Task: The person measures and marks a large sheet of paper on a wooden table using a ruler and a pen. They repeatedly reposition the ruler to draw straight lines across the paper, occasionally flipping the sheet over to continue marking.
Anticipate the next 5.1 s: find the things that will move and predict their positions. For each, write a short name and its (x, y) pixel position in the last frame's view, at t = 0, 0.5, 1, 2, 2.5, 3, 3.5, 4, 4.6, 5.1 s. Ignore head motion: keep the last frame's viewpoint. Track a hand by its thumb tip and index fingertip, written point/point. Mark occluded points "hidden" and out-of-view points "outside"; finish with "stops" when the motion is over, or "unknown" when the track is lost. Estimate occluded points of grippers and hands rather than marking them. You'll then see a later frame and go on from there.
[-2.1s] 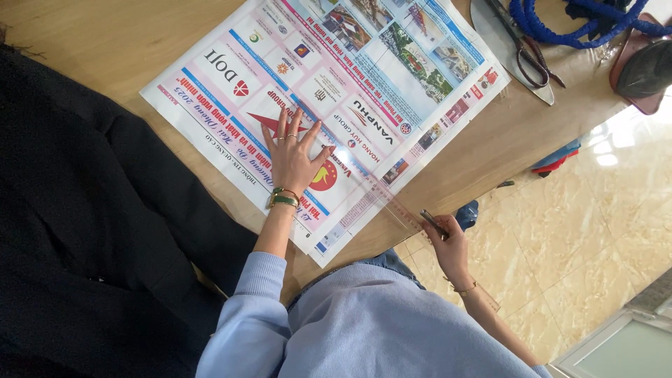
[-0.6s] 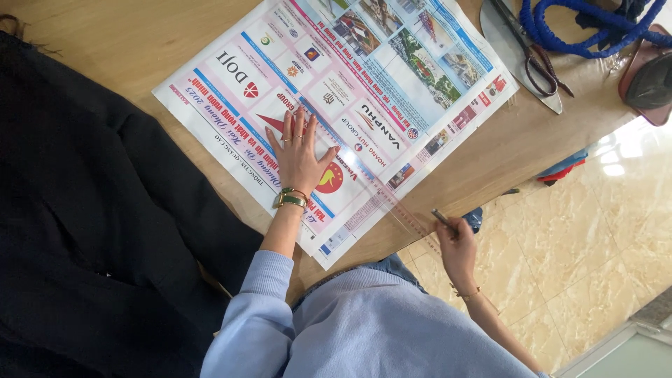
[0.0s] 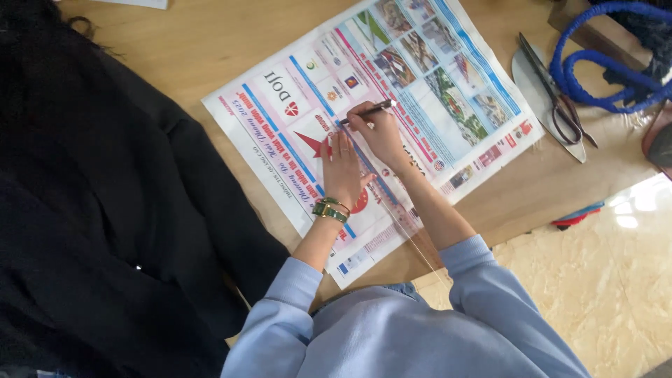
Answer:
clear plastic ruler: (397, 215) (398, 212) (402, 214) (390, 199) (302, 210) (323, 245) (325, 256) (328, 262) (329, 266) (299, 244)
black pen: (368, 111) (345, 108) (373, 146) (431, 225) (416, 189) stops
folded newspaper sheet: (373, 131) (373, 131) (375, 125) (391, 141) (389, 124) (382, 118) stops
left hand: (374, 174)/(349, 141) (374, 172)/(350, 139) (373, 172)/(350, 139) (402, 210)/(414, 203) (330, 271)/(329, 265) (358, 283)/(339, 276) (358, 284)/(336, 277) (358, 283)/(337, 277) (358, 286)/(340, 281) (333, 269)/(310, 265)
right hand: (347, 118)/(346, 115) (329, 120)/(333, 119) (424, 164)/(423, 157) (433, 228)/(426, 208) (410, 195)/(404, 174) (409, 198)/(399, 176) (407, 198)/(399, 176) (407, 198)/(399, 177) (408, 197)/(400, 176) (412, 194)/(400, 174)

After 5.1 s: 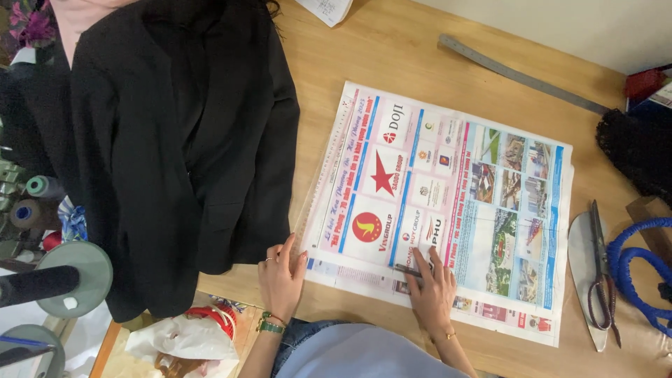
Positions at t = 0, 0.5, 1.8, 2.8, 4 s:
clear plastic ruler: (302, 216) (312, 204) (311, 207) (312, 202) (302, 248)
black pen: (412, 272) (454, 232) (429, 137) (435, 134) (391, 170)
left hand: (304, 256)/(294, 237) (312, 241)/(298, 220) (313, 247)/(297, 224) (308, 241)/(298, 223) (302, 271)/(299, 255)
right hand: (408, 274)/(414, 251) (441, 220)/(430, 209) (413, 128)/(416, 132) (420, 123)/(423, 130) (375, 164)/(381, 153)

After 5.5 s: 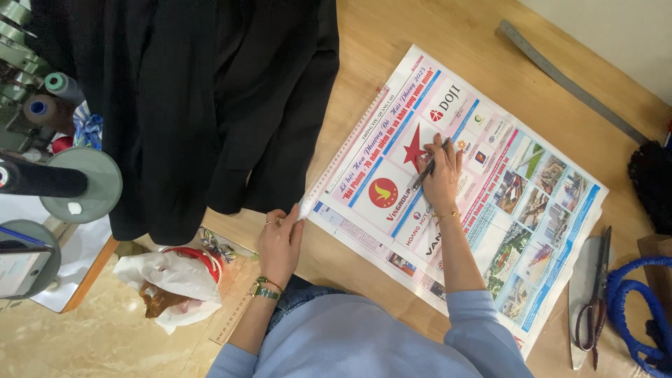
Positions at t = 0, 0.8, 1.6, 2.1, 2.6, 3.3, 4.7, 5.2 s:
clear plastic ruler: (302, 210) (301, 204) (302, 203) (301, 204) (301, 207) (293, 224) stops
black pen: (430, 165) (426, 161) (428, 163) (431, 164) (428, 164) (429, 163) (413, 107) (404, 95)
left hand: (300, 223)/(297, 207) (298, 222)/(293, 208) (298, 221)/(294, 205) (296, 220)/(295, 205) (297, 223)/(294, 209) (289, 239)/(285, 227) stops
right hand: (416, 155)/(424, 148) (411, 152)/(420, 142) (415, 154)/(422, 145) (427, 153)/(426, 145) (427, 153)/(426, 147) (426, 153)/(425, 147) (397, 102)/(399, 105) (390, 93)/(393, 97)

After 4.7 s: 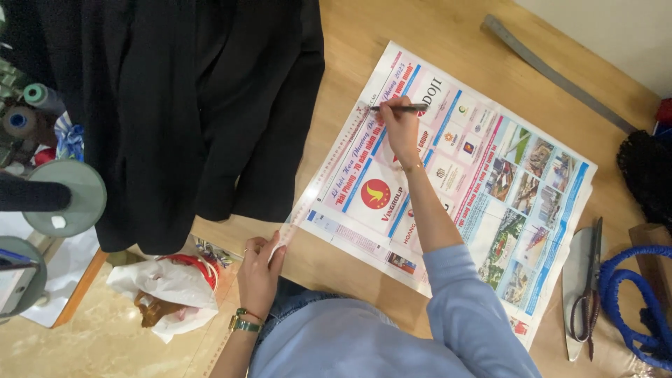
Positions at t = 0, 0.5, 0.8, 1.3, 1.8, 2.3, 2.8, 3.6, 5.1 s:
clear plastic ruler: (288, 229) (290, 228) (291, 226) (284, 211) (310, 73) (392, 180) (397, 163) (399, 158) (403, 150)
black pen: (400, 108) (390, 97) (387, 96) (425, 198) (444, 248) (481, 232) (551, 186) (537, 178) (472, 167)
left hand: (284, 251)/(278, 235) (286, 251)/(280, 235) (287, 251)/(280, 234) (272, 234)/(265, 216) (320, 93)/(319, 101) (346, 141)/(353, 140) (346, 144)/(338, 140) (355, 139)/(350, 126) (354, 129)/(352, 119)
right hand: (384, 104)/(386, 107) (376, 96)/(380, 100) (374, 94)/(378, 100) (422, 187)/(422, 177) (426, 233)/(438, 223) (464, 215)/(476, 222) (538, 177)/(533, 169) (511, 170)/(515, 177) (455, 167)/(460, 166)

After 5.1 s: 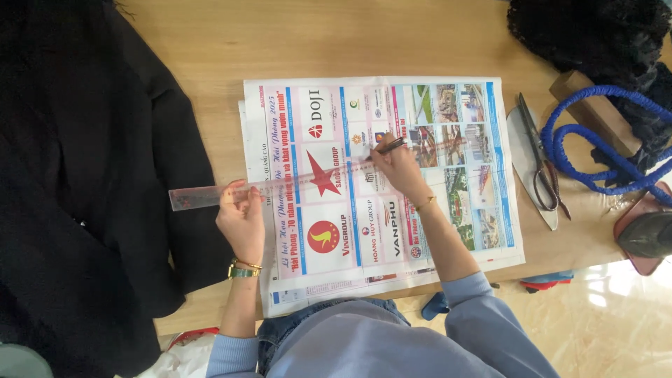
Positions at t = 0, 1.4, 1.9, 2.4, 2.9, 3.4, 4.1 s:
clear plastic ruler: (312, 180) (263, 185) (263, 182) (261, 177) (258, 172) (262, 168) (271, 166)
black pen: (385, 149) (413, 171) (385, 152) (383, 152) (365, 153) (341, 157) (348, 155)
left hand: (254, 191)/(245, 183) (193, 195)/(182, 185) (195, 191)/(181, 184) (197, 182)/(183, 175) (193, 171)/(182, 163) (192, 162)/(182, 153) (194, 159)/(185, 151)
right hand: (371, 158)/(375, 154) (407, 166)/(402, 163) (374, 151)/(379, 157) (376, 150)/(381, 153) (358, 150)/(361, 154) (331, 155)/(336, 158) (338, 152)/(342, 157)

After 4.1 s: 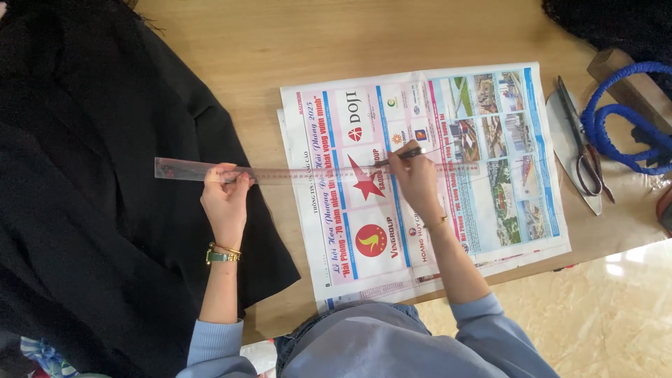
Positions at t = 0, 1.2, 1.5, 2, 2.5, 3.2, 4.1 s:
clear plastic ruler: (320, 175) (325, 175) (326, 175) (324, 175) (317, 192) (315, 176) (320, 175)
black pen: (398, 158) (322, 159) (354, 154) (411, 151) (429, 167) (413, 160) (334, 160)
left hand: (245, 175)/(236, 168) (245, 176)/(235, 169) (246, 176)/(237, 170) (246, 179)/(236, 170) (240, 201)/(231, 192) (241, 178)/(232, 169) (242, 178)/(234, 171)
right hand: (387, 155)/(391, 160) (307, 163)/(314, 161) (341, 156)/(347, 162) (402, 152)/(404, 158) (428, 166)/(423, 160) (413, 158)/(411, 160) (323, 160)/(328, 163)

